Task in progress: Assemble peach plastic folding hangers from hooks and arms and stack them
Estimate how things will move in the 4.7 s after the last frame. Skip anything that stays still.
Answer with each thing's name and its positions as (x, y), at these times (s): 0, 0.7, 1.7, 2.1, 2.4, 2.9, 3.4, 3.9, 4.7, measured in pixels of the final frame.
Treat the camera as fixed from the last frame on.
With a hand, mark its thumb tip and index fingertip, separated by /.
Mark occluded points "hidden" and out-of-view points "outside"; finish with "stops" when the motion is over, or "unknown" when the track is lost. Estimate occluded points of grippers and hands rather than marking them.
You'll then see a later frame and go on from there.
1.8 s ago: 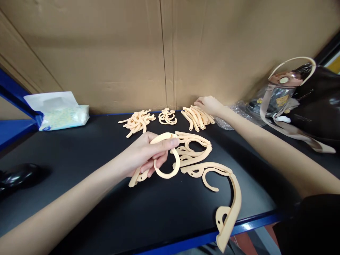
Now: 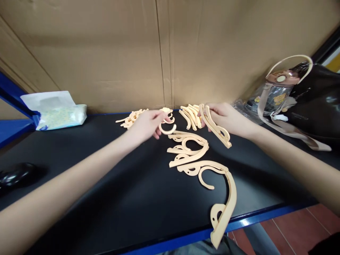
peach plastic hanger arm: (214, 126) (201, 107) (181, 128) (195, 112) (188, 115) hidden hidden hidden hidden
peach plastic hanger hook: (166, 130) (166, 117) hidden hidden hidden hidden hidden hidden hidden
peach plastic hanger clip: (212, 130) (168, 149) (172, 130) (136, 108) (129, 112) hidden hidden hidden hidden
peach folding hanger: (198, 155) (198, 155) (198, 155) (198, 155) (198, 155) (197, 155) (196, 157) (210, 167) (275, 168)
peach plastic hanger clip: hidden hidden hidden hidden hidden hidden hidden (157, 150) (136, 110)
left hand: (167, 116)/(169, 124) (181, 117)/(188, 128) (176, 130)/(171, 141) (143, 105)/(141, 111) (136, 108)/(131, 111) (161, 134)/(156, 138) (180, 129)/(175, 139) (171, 129)/(164, 137) (145, 108)/(142, 117)
right hand: (204, 111)/(204, 121) (214, 102)/(221, 100) (191, 132)/(188, 132) (192, 106)/(193, 112) (182, 110)/(181, 107) (179, 136)/(185, 136) (186, 127)/(184, 128) (179, 131)/(179, 133) (217, 120)/(209, 130)

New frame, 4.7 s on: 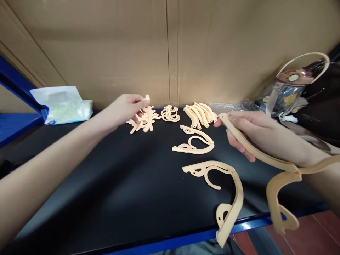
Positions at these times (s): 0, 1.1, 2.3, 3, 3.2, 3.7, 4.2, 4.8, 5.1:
peach folding hanger: (292, 170) (167, 164) (157, 136) (146, 145) (144, 146) (139, 162) (170, 142) (200, 130) (200, 144)
peach plastic hanger arm: hidden hidden (197, 128) (196, 129) (197, 134) (197, 121) (196, 111) hidden hidden
peach plastic hanger hook: hidden hidden hidden hidden hidden (162, 157) (146, 157) (153, 164) (173, 181)
left hand: (151, 104)/(148, 113) (190, 148)/(188, 161) (172, 130)/(164, 147) (167, 137)/(161, 146) (168, 140)/(161, 149) (170, 140)/(163, 144) (155, 129)/(170, 136) (172, 132)/(174, 142) (191, 144)/(190, 159)
right hand: (226, 119)/(217, 128) (194, 142)/(188, 134) (176, 126)/(177, 134) (170, 135)/(175, 141) (175, 134)/(182, 142) (186, 115)/(186, 121) (187, 105)/(191, 107) (208, 135)/(209, 150) (216, 146)/(211, 150)

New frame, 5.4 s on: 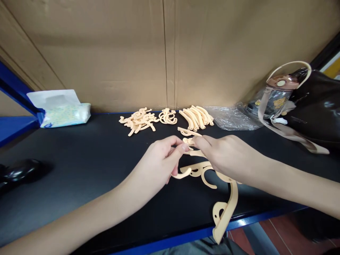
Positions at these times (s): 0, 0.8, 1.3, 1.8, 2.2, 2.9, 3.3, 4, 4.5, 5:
peach folding hanger: (199, 149) (214, 144) (200, 126) (189, 140) (202, 119) (192, 114) hidden hidden hidden hidden
peach folding hanger: (190, 135) (190, 135) (190, 135) (190, 135) (190, 135) (190, 135) (197, 144) (208, 175) (238, 194) (248, 202)
peach plastic hanger hook: (181, 174) (167, 114) (173, 116) hidden hidden hidden hidden hidden hidden hidden
peach plastic hanger clip: hidden (234, 142) (173, 159) (181, 152) (178, 132) (133, 113) hidden hidden hidden hidden
peach plastic hanger clip: hidden hidden hidden hidden hidden hidden hidden (182, 151) (165, 188) (180, 191)
left hand: (189, 146)/(188, 157) (175, 111)/(168, 110) (187, 137)/(189, 144) (185, 140)/(185, 150) (178, 132)/(175, 141) (142, 108)/(136, 107) (174, 132)/(169, 138) (176, 135)/(174, 149) (189, 153)/(179, 176) (189, 160)/(182, 174)
right hand: (213, 149)/(200, 149) (215, 123)/(217, 122) (211, 127)/(210, 126) (195, 142)/(191, 137) (207, 122)/(201, 122) (189, 111)/(188, 112) (196, 138)/(205, 140) (187, 156)/(180, 145) (190, 161)/(181, 155) (206, 158)/(188, 148)

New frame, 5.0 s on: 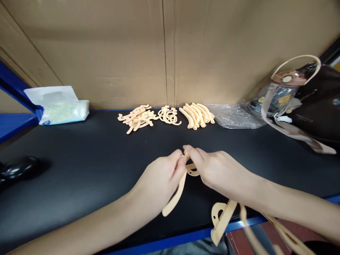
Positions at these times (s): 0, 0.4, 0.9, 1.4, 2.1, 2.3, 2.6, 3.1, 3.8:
peach folding hanger: (250, 209) (254, 188) (189, 156) (167, 156) (162, 159) (148, 173) (138, 166) (176, 144) (193, 127)
peach plastic hanger clip: (177, 191) (139, 102) hidden hidden hidden hidden hidden hidden hidden
peach plastic hanger arm: hidden (224, 163) (206, 127) (185, 146) (185, 152) (203, 117) (196, 107) hidden hidden
peach plastic hanger hook: hidden hidden hidden hidden hidden (172, 176) (158, 168) (157, 159) (158, 160)
left hand: (187, 160)/(180, 173) (147, 98)/(142, 104) (164, 112)/(180, 138) (185, 148)/(184, 161) (183, 157)/(179, 170) (182, 156)/(178, 164) (173, 148)/(149, 153) (166, 129)/(176, 135) (167, 135)/(169, 146)
right hand: (205, 157)/(187, 146) (207, 130)/(197, 130) (221, 118)/(223, 115) (190, 148)/(181, 142) (194, 155)/(186, 156) (204, 118)/(202, 127) (194, 100)/(195, 107) (172, 150)/(180, 158) (193, 147)/(188, 131)

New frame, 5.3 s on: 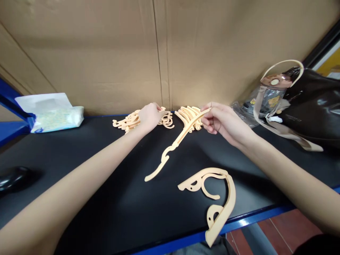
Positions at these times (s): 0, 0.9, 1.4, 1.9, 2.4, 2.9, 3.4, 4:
peach folding hanger: (189, 126) (169, 155) (170, 149) (200, 108) hidden hidden hidden hidden
peach folding hanger: (227, 175) (227, 175) (227, 175) (227, 175) (227, 175) (208, 185) (204, 181) (209, 183)
peach plastic hanger clip: (160, 164) (149, 184) (161, 165) (128, 108) hidden hidden hidden hidden
peach plastic hanger clip: hidden hidden hidden hidden hidden (178, 164) (180, 166) (164, 185)
left hand: (166, 112)/(162, 112) (171, 155)/(168, 167) (166, 152)/(169, 160) (136, 108)/(133, 111) (134, 110)/(130, 112) (177, 159)/(166, 174) (169, 148)/(168, 157) (168, 151)/(163, 165)
right hand: (205, 117)/(204, 113) (175, 158)/(171, 153) (176, 150)/(172, 149) (193, 101)/(195, 105) (191, 151)/(185, 144) (182, 163)/(183, 163) (181, 158)/(176, 147) (181, 153)/(172, 148)

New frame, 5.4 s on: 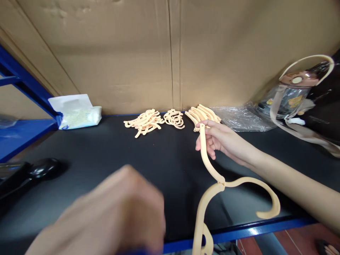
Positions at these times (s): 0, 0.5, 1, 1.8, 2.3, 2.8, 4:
peach folding hanger: (222, 184) (224, 188) (225, 187) (178, 160) (168, 169) (161, 163) (190, 131)
peach plastic hanger arm: (206, 157) (207, 159) (210, 158) (190, 156) (215, 156) hidden hidden
right hand: (200, 130)/(197, 128) (201, 130)/(198, 129) (207, 129)/(208, 129) (194, 159)/(183, 155) (205, 147)/(197, 149) unknown

